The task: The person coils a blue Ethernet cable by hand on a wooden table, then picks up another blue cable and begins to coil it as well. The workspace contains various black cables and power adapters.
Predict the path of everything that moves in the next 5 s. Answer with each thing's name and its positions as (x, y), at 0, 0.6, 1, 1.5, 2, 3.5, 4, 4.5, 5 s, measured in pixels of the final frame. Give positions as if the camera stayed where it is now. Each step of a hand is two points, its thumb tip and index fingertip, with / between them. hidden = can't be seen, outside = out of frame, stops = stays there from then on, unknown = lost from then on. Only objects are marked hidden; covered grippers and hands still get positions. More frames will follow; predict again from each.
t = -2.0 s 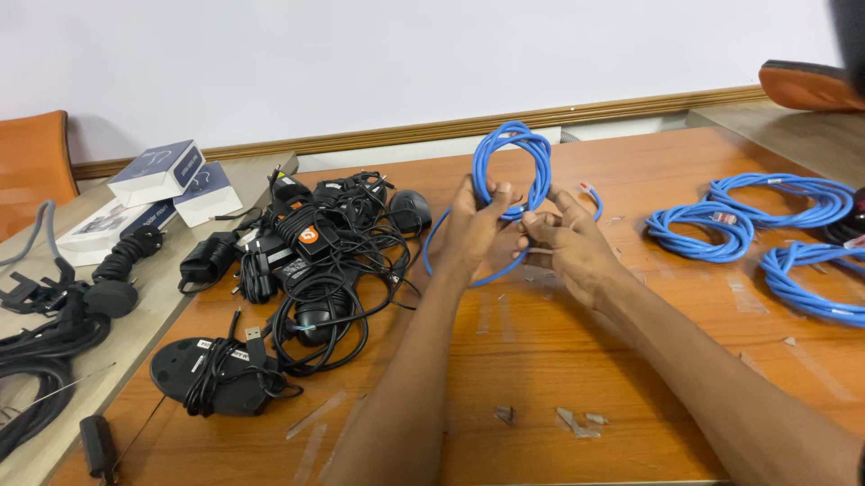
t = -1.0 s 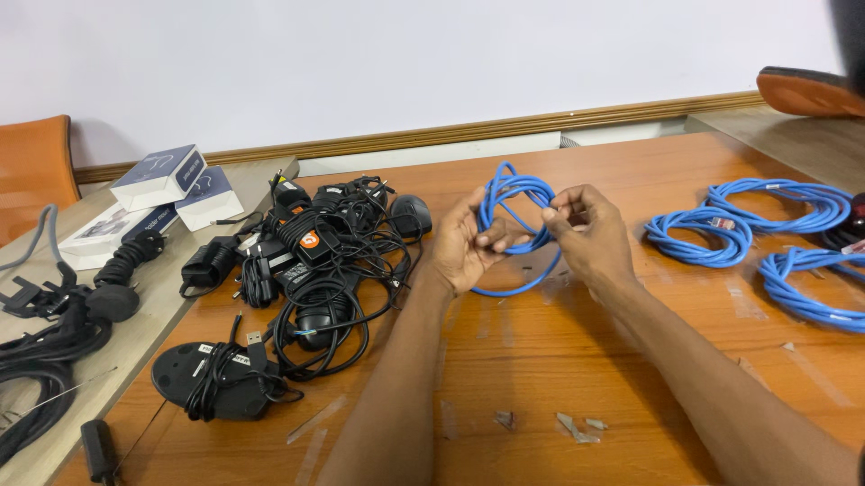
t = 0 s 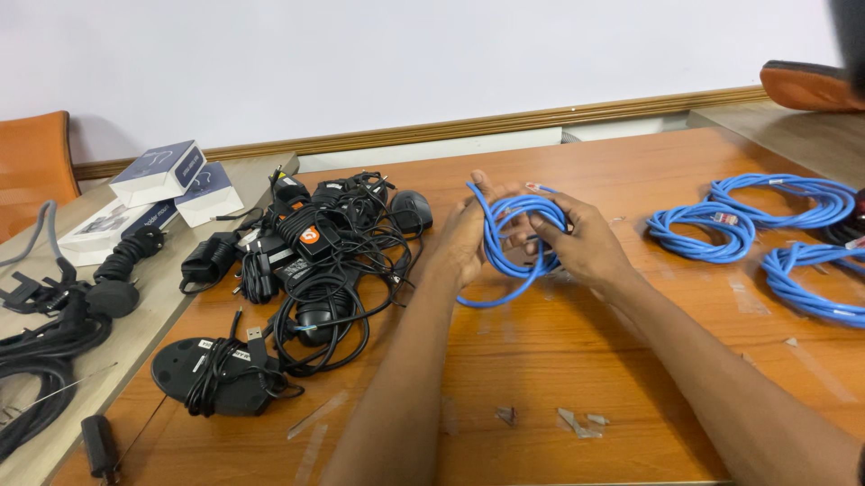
blue Ethernet cable: (523, 236) (523, 246) (520, 247) (514, 258) (525, 246) (524, 256) (522, 271) (583, 199) (550, 218)
left hand: (490, 185)/(509, 202) (503, 183)/(502, 179) (508, 203)/(519, 225) (404, 189)/(420, 193) (506, 199)/(528, 226) (475, 178)/(486, 187) (433, 185)/(436, 175) (465, 218)/(446, 185) (547, 196)/(518, 174)
right hand: (528, 222)/(520, 190) (524, 231)/(521, 230) (531, 222)/(523, 226) (522, 240)/(525, 251) (535, 221)/(537, 228) (532, 228)/(520, 231) (527, 242)/(528, 250) (601, 181)/(596, 187) (562, 197)/(575, 198)

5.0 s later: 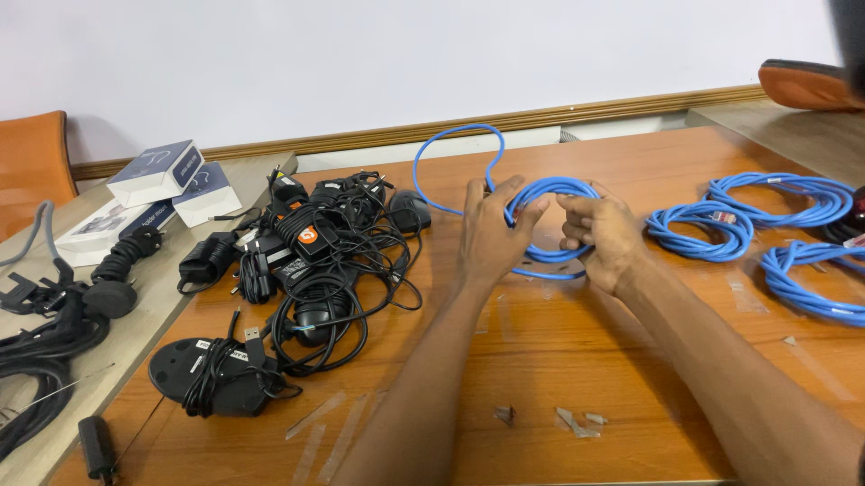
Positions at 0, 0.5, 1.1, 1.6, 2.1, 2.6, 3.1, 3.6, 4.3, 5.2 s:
blue Ethernet cable: (551, 219) (573, 197) (560, 207) (533, 218) (505, 216) (495, 201) (502, 204) (531, 210) stops
left hand: (548, 197)/(519, 175) (529, 186)/(532, 178) (541, 207)/(541, 189) (521, 215)/(507, 182) (494, 191)/(487, 176) (452, 169)/(461, 182) (462, 171)/(464, 173) (497, 177)/(497, 179) (482, 179)/(493, 183) (484, 177)/(487, 181)
right hand: (563, 198)/(576, 199) (596, 178)/(607, 188) (590, 166)/(577, 188) (562, 180)/(547, 205) (525, 229)/(538, 229) (548, 213)/(564, 204) (587, 199)/(615, 205) (567, 193)/(555, 203) (578, 193)/(567, 198) (568, 211)/(551, 222)

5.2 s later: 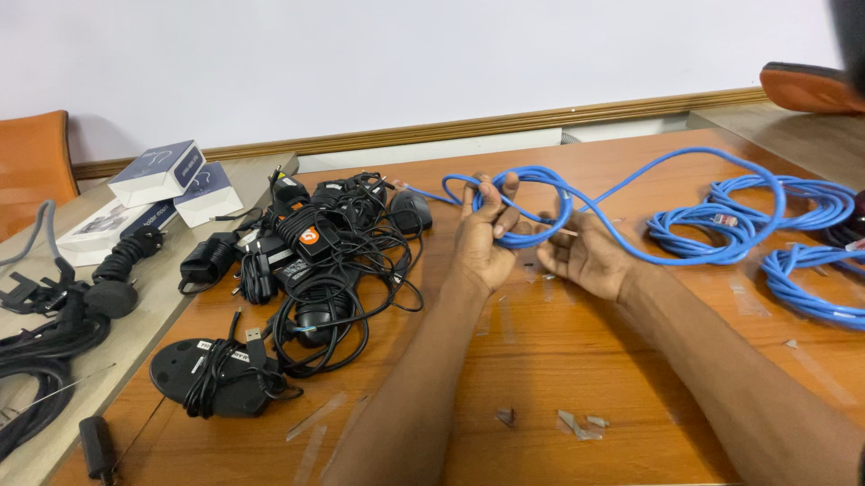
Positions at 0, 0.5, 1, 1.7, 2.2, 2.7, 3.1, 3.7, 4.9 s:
blue Ethernet cable: (532, 208) (544, 213) (541, 213) (529, 203) (532, 208) (549, 204) (528, 200) (537, 214) (499, 203)
left hand: (484, 177)/(487, 181) (487, 175)/(505, 176) (491, 183)/(495, 168) (503, 189)/(481, 159) (496, 186)/(485, 172) (513, 188)/(500, 184) (454, 176)/(480, 169) (507, 186)/(508, 184) (459, 171)/(469, 165)
right hand: (568, 211)/(551, 222) (622, 188)/(616, 199) (556, 202)/(551, 207) (657, 197)/(638, 201) (595, 205)/(579, 213) (588, 185)/(573, 187) (649, 195)/(628, 198) (578, 189)/(572, 191) (513, 244)/(530, 214)

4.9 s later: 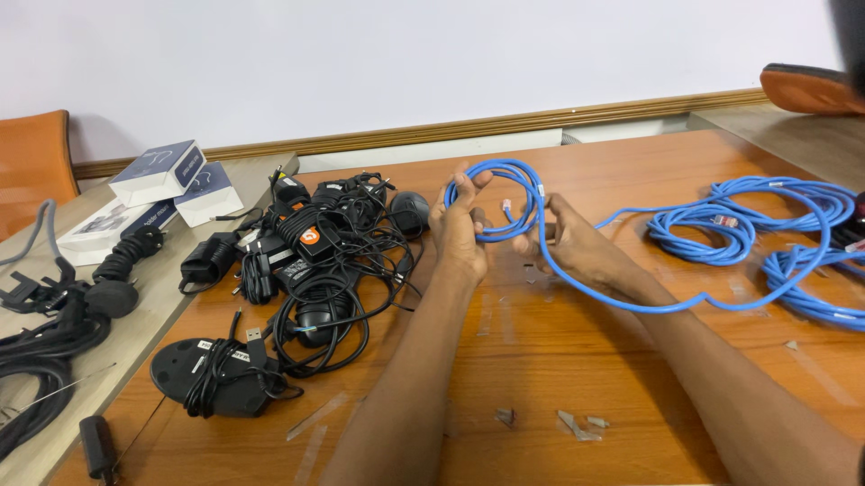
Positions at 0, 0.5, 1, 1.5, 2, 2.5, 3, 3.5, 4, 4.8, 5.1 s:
blue Ethernet cable: (500, 203) (532, 214) (527, 226) (520, 223) (520, 215) (549, 235) (542, 216) (556, 218) (561, 203) (555, 216) (553, 220)
left hand: (460, 171)/(470, 165) (505, 193)/(508, 204) (500, 188)/(498, 202) (490, 182)/(496, 192) (461, 182)/(511, 189) (521, 207)/(525, 210) (464, 204)/(471, 202) (531, 217)/(542, 202) (445, 189)/(455, 204) (473, 209)/(475, 211) (506, 200)/(484, 175)
right hand: (514, 243)/(531, 213) (567, 181)/(564, 190) (553, 193)/(550, 205) (542, 205)/(553, 208) (539, 208)/(548, 207) (549, 203)/(563, 210) (576, 172)/(570, 194) (592, 162)/(564, 181) (625, 157)/(590, 173) (600, 165)/(573, 180) (593, 170)/(568, 191)

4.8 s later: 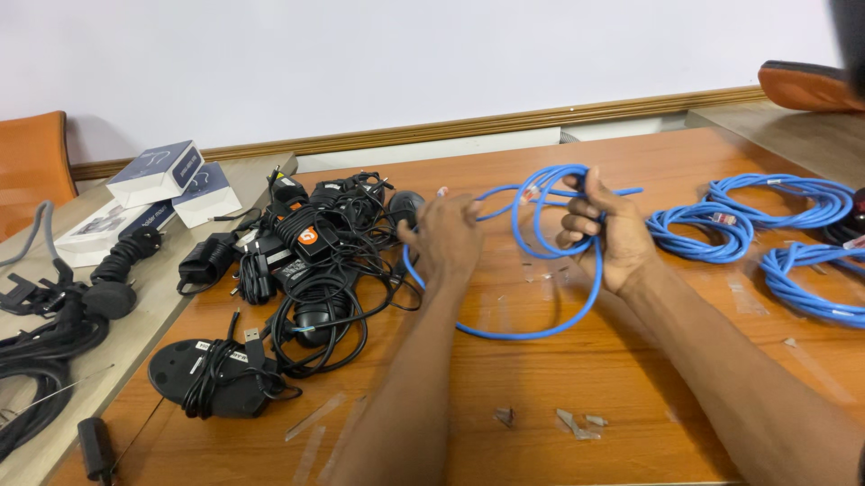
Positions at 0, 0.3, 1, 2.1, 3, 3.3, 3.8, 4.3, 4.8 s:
blue Ethernet cable: (554, 216) (552, 221) (558, 208) (544, 232) (555, 211) (544, 220) (560, 205) (593, 197) (610, 215)
left hand: (473, 209)/(474, 211) (505, 200)/(483, 175) (495, 170)/(491, 160) (504, 211)/(520, 181) (471, 207)/(476, 190) (513, 214)/(506, 184) (498, 195)/(488, 202) (418, 176)/(436, 193) (443, 189)/(432, 181)
right hand: (599, 165)/(572, 181) (592, 170)/(568, 191) (613, 157)/(585, 174) (569, 184)/(572, 192) (616, 160)/(595, 163) (584, 172)/(574, 173) (622, 153)/(600, 157) (665, 147)/(653, 169) (596, 195)/(651, 174)

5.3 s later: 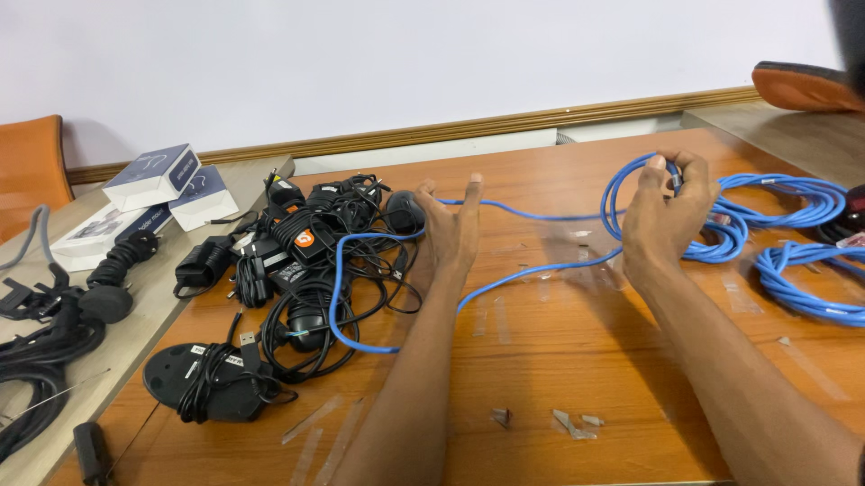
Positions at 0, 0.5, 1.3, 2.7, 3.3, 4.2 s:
blue Ethernet cable: (635, 205) (576, 192) (570, 185) (557, 213) (548, 233) (557, 219)
left hand: (479, 176)/(427, 180) (529, 209)/(508, 178) (519, 152)/(539, 151) (550, 187)/(524, 186) (508, 188)/(525, 201) (547, 186)/(534, 167)
right hand: (656, 163)/(662, 161) (616, 162)/(616, 144) (628, 148)/(607, 159) (569, 185)/(588, 202) (557, 197)/(565, 197) (598, 176)/(591, 188)

